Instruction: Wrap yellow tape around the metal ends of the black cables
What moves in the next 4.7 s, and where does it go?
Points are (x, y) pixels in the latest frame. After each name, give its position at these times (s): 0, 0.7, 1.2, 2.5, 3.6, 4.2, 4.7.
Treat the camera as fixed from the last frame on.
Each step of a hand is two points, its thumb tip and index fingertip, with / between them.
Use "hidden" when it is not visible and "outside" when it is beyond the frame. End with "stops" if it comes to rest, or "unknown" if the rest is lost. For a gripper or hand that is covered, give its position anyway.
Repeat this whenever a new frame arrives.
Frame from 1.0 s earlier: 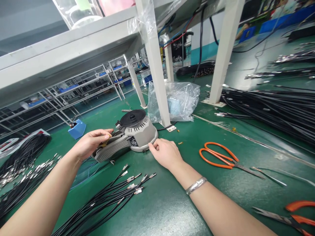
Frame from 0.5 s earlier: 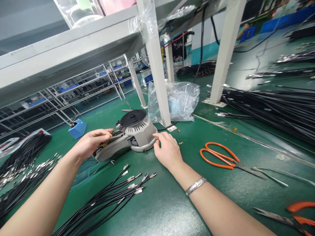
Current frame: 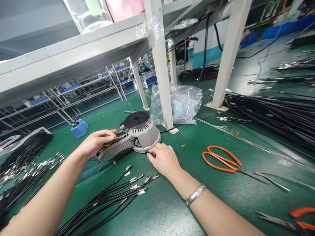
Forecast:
yellow tape strip: (109, 143) (107, 143) (106, 144) (106, 144) (115, 133) hidden hidden
left hand: (115, 136)/(115, 137) (116, 137)/(115, 139) (117, 137)/(115, 139) (117, 136)/(115, 138) (113, 138)/(117, 133) (114, 140)/(118, 120) (118, 141)/(122, 122)
right hand: (150, 152)/(150, 155) (149, 152)/(149, 158) (150, 151)/(150, 158) (150, 152)/(151, 159) (120, 137)/(121, 134) (120, 144)/(115, 137) (121, 139)/(119, 141)

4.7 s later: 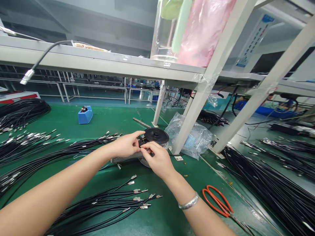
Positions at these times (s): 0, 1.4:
left hand: (140, 149)/(145, 133) (138, 145)/(134, 151)
right hand: (143, 148)/(140, 149) (148, 142)/(147, 146)

